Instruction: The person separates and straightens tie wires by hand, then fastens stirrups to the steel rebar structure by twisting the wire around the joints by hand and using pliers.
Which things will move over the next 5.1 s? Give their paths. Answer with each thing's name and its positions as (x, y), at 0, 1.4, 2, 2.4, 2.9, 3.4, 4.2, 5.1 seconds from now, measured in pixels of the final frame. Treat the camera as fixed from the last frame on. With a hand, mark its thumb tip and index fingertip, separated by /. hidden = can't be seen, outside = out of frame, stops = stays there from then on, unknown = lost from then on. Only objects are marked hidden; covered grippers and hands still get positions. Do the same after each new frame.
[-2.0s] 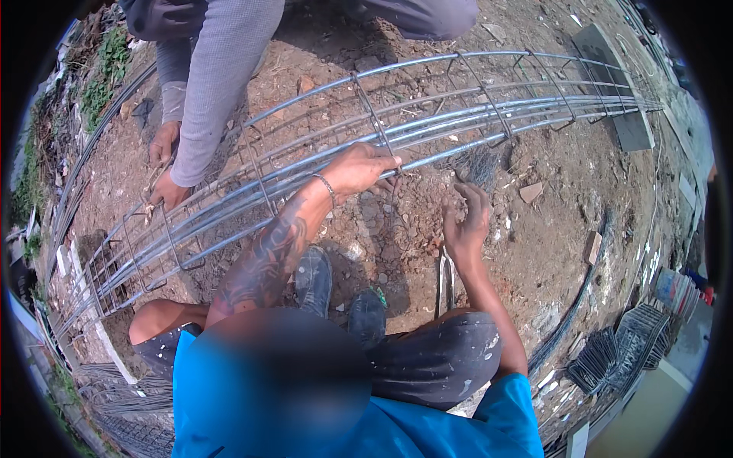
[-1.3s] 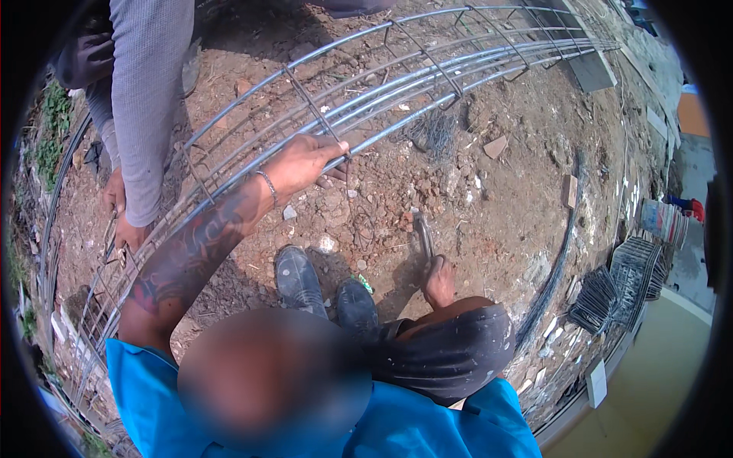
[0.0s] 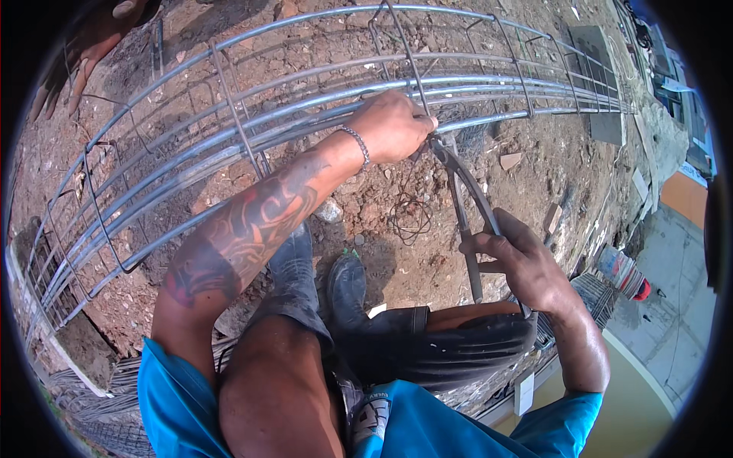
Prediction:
long steel pincer pliers: (472, 215) (500, 212) (509, 210) (496, 233) (488, 222) (492, 219) (501, 215) (487, 213)
thin dark tie wire: (410, 208) hidden (479, 150) (427, 194) (428, 193) (415, 188) (396, 184) (398, 186)
left hand: (432, 121)/(415, 142) (497, 154)/(500, 118) (506, 198)/(501, 178) (479, 203)/(494, 187) (412, 96)/(413, 48) (393, 115)/(383, 105) (392, 71)/(417, 34) (376, 102)/(354, 77)
right hand: (485, 231)/(476, 234) (516, 219)/(520, 206) (518, 236)/(544, 220) (482, 257)/(483, 264) (475, 261)/(482, 272) (488, 255)/(493, 268) (482, 258)/(483, 273) (478, 264)/(477, 285)

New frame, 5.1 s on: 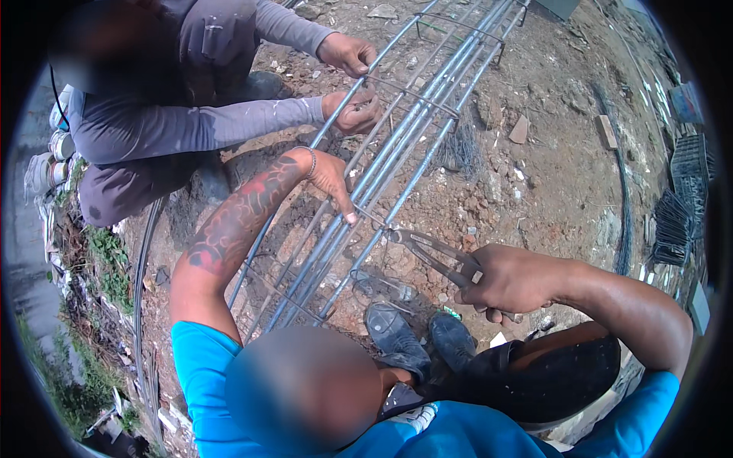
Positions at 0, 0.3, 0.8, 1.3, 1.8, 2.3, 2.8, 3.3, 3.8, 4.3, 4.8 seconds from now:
long steel pincer pliers: (443, 260) (434, 258) (445, 251) (439, 269) (444, 279) (441, 277) (460, 288) (424, 311) (406, 320) stops
thin dark tie wire: (386, 276) (396, 284) (413, 302) hidden hidden hidden hidden hidden hidden hidden hidden
thin dark tie wire: hidden hidden hidden hidden hidden hidden hidden hidden (444, 274) (431, 298) (370, 363)
left hand: (349, 223)/(339, 205) (349, 217)/(340, 197) (374, 211)/(358, 175) (416, 203)/(439, 222) (435, 210)/(446, 227) (432, 219)/(448, 233) (456, 240)/(466, 248) (420, 287)/(427, 297) (435, 268)/(420, 259) (431, 297)/(440, 286) (324, 369)/(368, 336)
right hand: (464, 300)/(487, 311) (468, 289)/(486, 294) (474, 278)/(484, 269) (484, 276)/(490, 247) (474, 315)/(496, 267) (466, 310)/(486, 285) (477, 292)/(479, 257) (424, 149)/(420, 135) (444, 275)/(441, 266) (440, 248)/(430, 228) (355, 350)/(345, 343)

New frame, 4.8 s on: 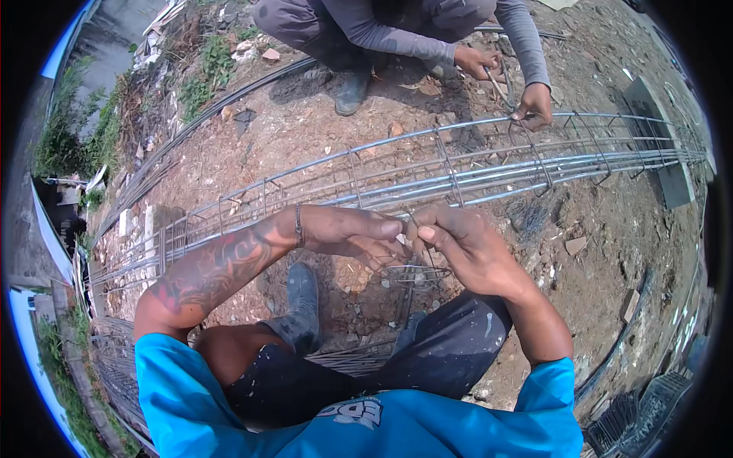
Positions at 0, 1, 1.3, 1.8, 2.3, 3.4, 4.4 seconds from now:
thin dark tie wire: (417, 254) (283, 297) (296, 279) (328, 284) (375, 225) (362, 226) (368, 236)
left hand: (398, 225)/(417, 247) (299, 324)/(324, 319) (308, 318)/(323, 322) (330, 297)/(336, 311) (374, 199)/(361, 200) (359, 204)/(345, 211) (367, 247)/(367, 228)
right hand: (426, 231)/(415, 228) (269, 263)/(275, 261) (289, 233)/(296, 234) (345, 210)/(348, 210) (381, 227)/(423, 181) (376, 214)/(423, 179) (417, 267)/(418, 264)

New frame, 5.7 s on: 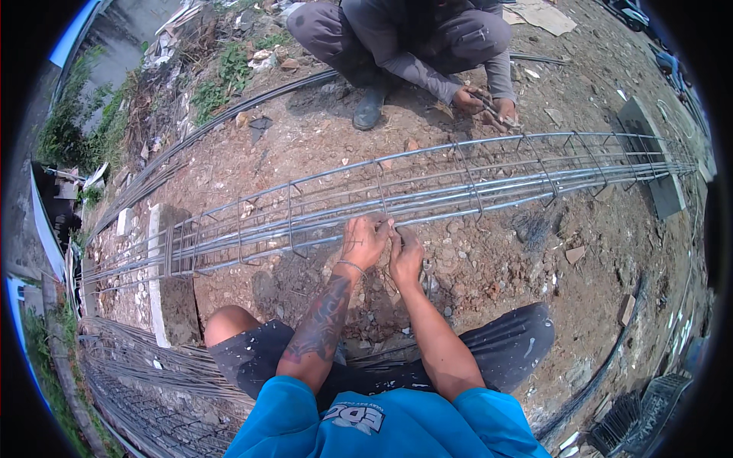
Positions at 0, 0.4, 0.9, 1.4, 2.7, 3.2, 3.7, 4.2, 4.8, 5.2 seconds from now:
thin dark tie wire: (391, 230) (390, 234) (390, 239) (390, 235) (391, 247) (420, 248) (388, 214) (403, 231) stops
left hand: (393, 223)/(388, 222) (392, 235)/(390, 230) (383, 247)/(382, 241) (386, 223)/(383, 232) (390, 237)/(390, 230) (395, 238)/(396, 230) (402, 220)/(399, 222) (403, 221)/(396, 229) (400, 222)/(391, 232) (399, 223)/(388, 235)
right hand: (394, 234)/(397, 230) (397, 234)/(396, 233) (394, 238)/(396, 237) (397, 238)/(399, 234) (398, 236)/(399, 235) (421, 236)/(426, 240) (377, 205)/(382, 200) (408, 238)/(417, 227) (405, 240)/(414, 235) (404, 235)/(406, 227)

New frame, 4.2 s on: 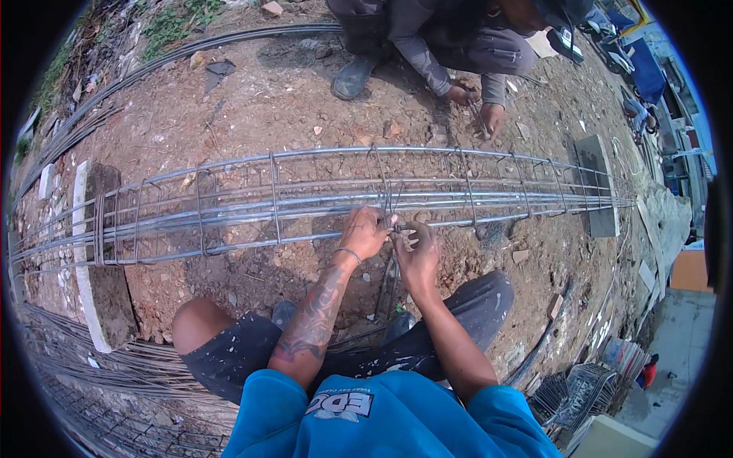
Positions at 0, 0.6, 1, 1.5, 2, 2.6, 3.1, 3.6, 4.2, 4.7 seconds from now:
long steel pincer pliers: (387, 286) (387, 286) (387, 286) (387, 286) (387, 286) (387, 286) (404, 282) (437, 278) (420, 267) (418, 265)
thin dark tie wire: (395, 227) (391, 230) (390, 229) (382, 236) (388, 234) (376, 264) (383, 263) (389, 256) (391, 252) (386, 246)
left hand: (399, 218)/(382, 222) (396, 219)/(380, 225) (393, 218)/(376, 228) (387, 233)/(388, 226) (386, 228)/(382, 227) (384, 232)/(382, 231) (386, 232)/(385, 232) (388, 233)/(388, 231) (391, 232)/(391, 231) (390, 232)/(387, 237)
right hand: (401, 235)/(411, 226) (393, 235)/(401, 231) (398, 232)/(401, 224) (401, 229)/(401, 221) (403, 230)/(400, 221) (392, 270)/(417, 261) (387, 290)/(396, 285) (438, 278)/(436, 290) (431, 252)/(438, 270) (427, 251)/(431, 269)

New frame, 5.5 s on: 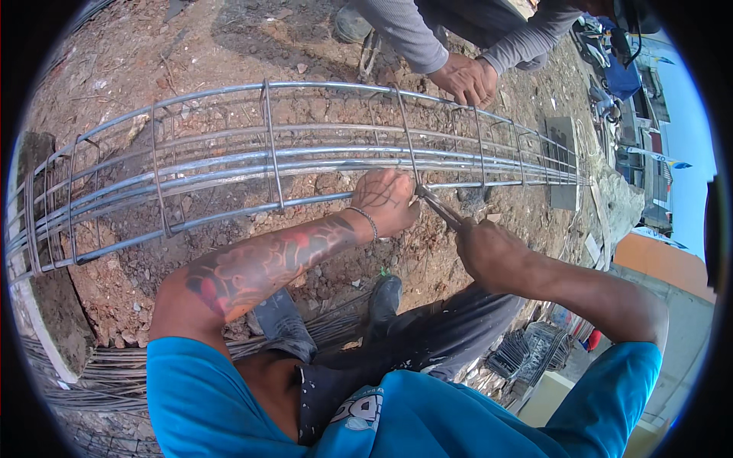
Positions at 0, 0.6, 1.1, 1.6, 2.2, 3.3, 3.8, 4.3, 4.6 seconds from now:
long steel pincer pliers: (454, 221) (472, 249) (461, 241) (465, 243) (414, 231) (484, 231) (463, 247) (421, 277) (341, 279)
thin dark tie wire: (418, 195) (435, 207) (461, 203) (460, 200) (408, 201) (440, 189) (419, 201) hidden hidden
left hand: (417, 206)/(410, 190) (453, 236)/(453, 220) (454, 257)/(472, 236) (453, 253)/(458, 240) (411, 276)/(457, 242) (476, 242)/(487, 225) (465, 248)/(474, 234) (398, 279)/(405, 262) (318, 279)/(331, 261)
right hand: (470, 250)/(471, 237) (460, 262)/(466, 268) (464, 262)/(477, 257) (460, 274)/(476, 249) (403, 286)/(404, 284) (486, 261)/(489, 238) (463, 269)/(471, 261) (428, 293)/(437, 265) (390, 201)/(398, 189)

